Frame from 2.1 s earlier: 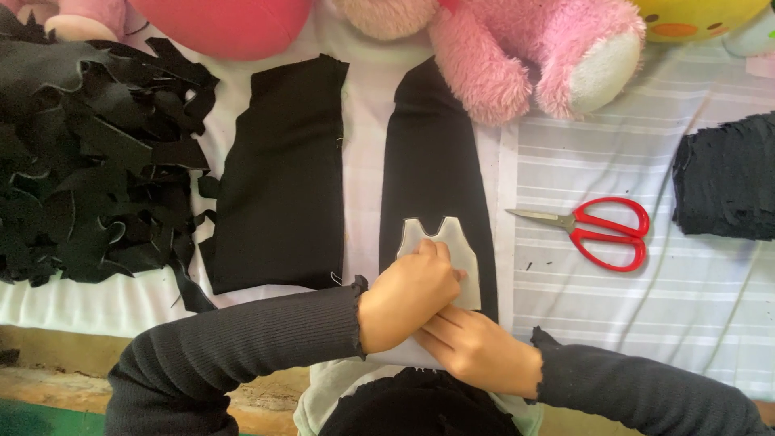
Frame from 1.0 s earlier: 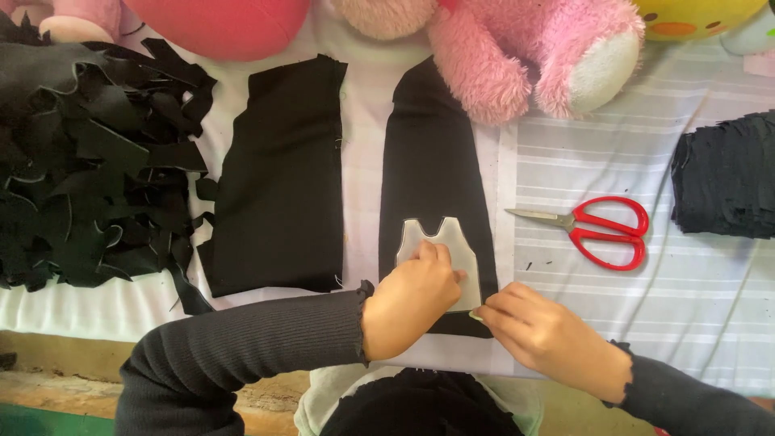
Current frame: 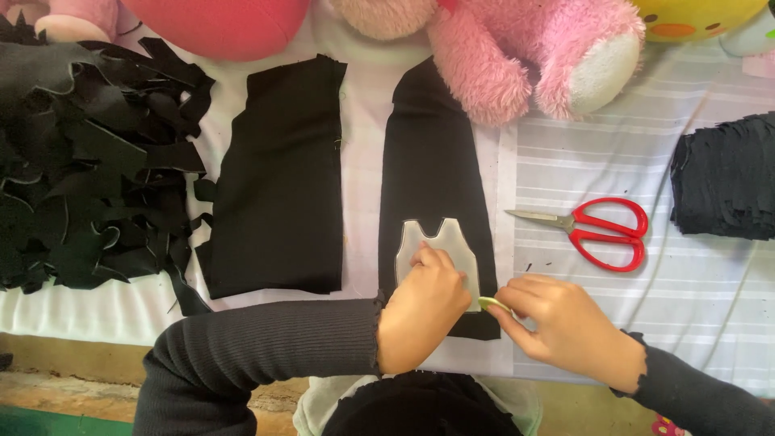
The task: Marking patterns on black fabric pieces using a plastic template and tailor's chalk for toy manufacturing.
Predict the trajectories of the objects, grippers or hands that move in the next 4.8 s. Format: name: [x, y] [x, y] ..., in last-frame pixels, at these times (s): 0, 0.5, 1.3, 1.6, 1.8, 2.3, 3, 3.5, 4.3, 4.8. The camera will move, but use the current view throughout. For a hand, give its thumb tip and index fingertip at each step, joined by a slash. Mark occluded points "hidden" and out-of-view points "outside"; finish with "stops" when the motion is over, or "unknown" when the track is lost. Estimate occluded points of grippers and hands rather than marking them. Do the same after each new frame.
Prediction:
white vest-shaped plastic template: [437, 268] [436, 268] [438, 248] [442, 234] [445, 236] [469, 183] [528, 123] [522, 137] [546, 134] [549, 138]
round yellow tailor's chalk: [494, 304] [477, 312] [507, 156] stops
long black fabric piece with curved tip: [432, 203] [432, 203] [432, 203] [432, 203] [432, 203] [434, 207] [435, 264] [434, 261] [429, 285] [429, 295]
left hand: [427, 290]/[427, 283] [424, 295]/[425, 287] [426, 295]/[450, 269] [454, 354]/[434, 319] [425, 327]/[429, 341] [420, 334]/[430, 350] [459, 397]/[449, 389] [482, 368]/[522, 292] [478, 355]/[474, 340] [450, 167]/[448, 168]
right hand: [491, 309]/[514, 321] [484, 315]/[510, 319] [497, 163]/[511, 131] [455, 236]/[465, 191] [454, 234]/[463, 198] [502, 174]/[516, 146] [575, 114]/[588, 101] [570, 117]/[571, 102] [596, 111]/[587, 103] [596, 113]/[587, 111]

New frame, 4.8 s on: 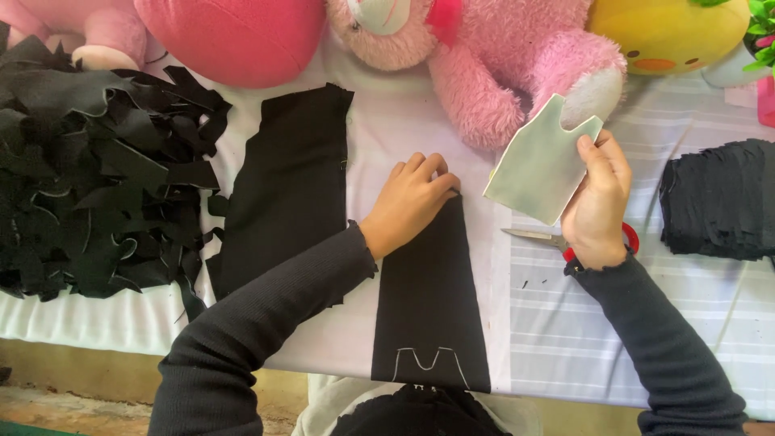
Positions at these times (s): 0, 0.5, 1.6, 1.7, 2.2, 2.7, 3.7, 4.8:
white vest-shaped plastic template: [541, 162] [527, 171] [433, 292] [433, 291] [432, 289] [434, 288] [432, 293] [433, 295]
left hand: [449, 188]/[448, 189] [442, 189]/[455, 188] [411, 256]/[416, 236] [409, 259]/[414, 236] [410, 274]/[432, 231] [407, 269]/[426, 236] [410, 291]/[431, 234] [408, 314]/[442, 278]
right hand: [583, 141]/[576, 139] [566, 141]/[562, 138] [448, 270]/[454, 241] [448, 270]/[452, 241] [448, 268]/[452, 240] [449, 266]/[455, 227] [453, 280]/[454, 236] [498, 195]/[514, 161]

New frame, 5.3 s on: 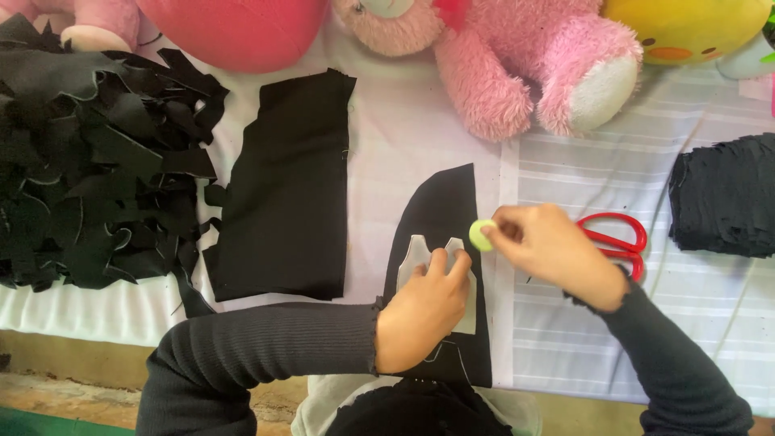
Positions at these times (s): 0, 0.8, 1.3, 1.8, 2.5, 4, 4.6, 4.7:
round yellow tailor's chalk: [483, 235] [473, 240] [482, 270] [487, 279] [490, 288] [460, 233] stops
left hand: [432, 303]/[448, 281] [434, 309]/[446, 285] [439, 315]/[462, 281] [438, 319]/[470, 276] [433, 321]/[463, 285] [430, 329]/[458, 289] [434, 320]/[458, 290] [425, 330]/[460, 288]
right hand: [485, 230]/[497, 245] [474, 232]/[494, 257] [482, 266]/[518, 279] [487, 273]/[518, 291] [489, 279]/[498, 308] [466, 239]/[467, 237] [460, 237]/[476, 247] [464, 237]/[486, 250]

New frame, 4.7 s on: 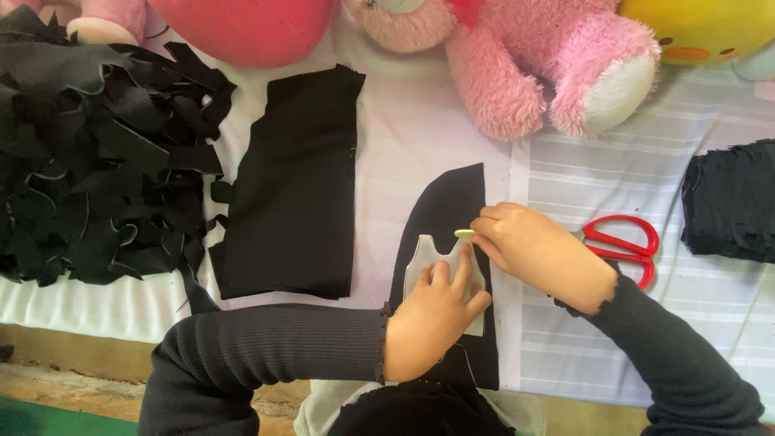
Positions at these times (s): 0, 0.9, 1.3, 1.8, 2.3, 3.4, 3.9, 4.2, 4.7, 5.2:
round yellow tailor's chalk: [466, 234] hidden hidden [451, 231] [450, 227] [442, 235] [440, 239] [438, 235] [434, 238] [444, 234]
left hand: [432, 330]/[469, 289] [430, 317]/[470, 287] [432, 318]/[479, 287] [435, 320]/[471, 289] [443, 287]/[455, 280] [414, 298]/[434, 276] [419, 305]/[462, 274] [417, 302]/[468, 273] [418, 303]/[470, 274] [415, 308]/[450, 289]
right hand: [474, 237]/[496, 251] [481, 248]/[467, 257] [483, 259]/[461, 267] [457, 242]/[456, 230] [457, 240]/[460, 231] [443, 228]/[463, 249] [443, 233]/[467, 255] [439, 232]/[459, 251] [440, 245]/[461, 257] [449, 238]/[469, 240]

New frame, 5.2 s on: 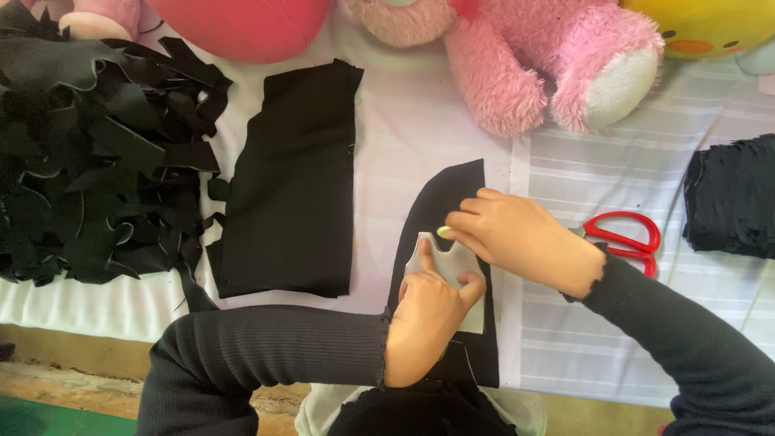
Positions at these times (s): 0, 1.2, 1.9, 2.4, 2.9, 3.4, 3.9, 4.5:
round yellow tailor's chalk: [444, 231] [432, 226] [455, 236] [449, 227] [424, 230] [428, 233] [432, 235] [448, 238]
left hand: [415, 306]/[450, 286] [416, 308]/[450, 285] [451, 312]/[434, 256] [474, 322]/[438, 256] [474, 320]/[434, 263] [475, 320]/[434, 277] [472, 320]/[439, 260] [478, 318]/[446, 288]
right hand: [449, 235]/[470, 238] [435, 232]/[454, 234] [455, 244]/[476, 248] [449, 232]/[463, 230] [445, 226]/[430, 235] [428, 247]/[436, 260] [444, 235]/[435, 233] [462, 244]/[465, 241]

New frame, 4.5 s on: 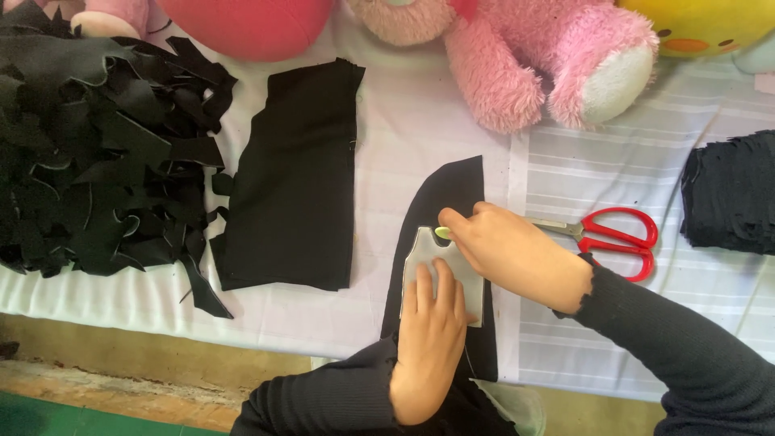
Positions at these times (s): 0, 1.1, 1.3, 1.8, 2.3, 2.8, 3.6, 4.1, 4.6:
round yellow tailor's chalk: [444, 233] hidden hidden [383, 310] [475, 244] [468, 333] [447, 331] [433, 329] [482, 330]
left hand: [475, 312]/[443, 282] [438, 310]/[440, 299] [437, 309]/[440, 298] [434, 302]/[440, 291] [435, 302]/[450, 280] [409, 297]/[429, 309] [418, 291]/[424, 308] [412, 293]/[433, 301] [399, 294]/[429, 303]
right hand: [459, 238]/[462, 235] [415, 279]/[410, 285] [411, 289]/[412, 304] [388, 309]/[398, 307] [484, 248]/[479, 235] [474, 340]/[479, 333] [423, 333]/[414, 333] [452, 334]/[440, 328] [501, 339]/[495, 331]

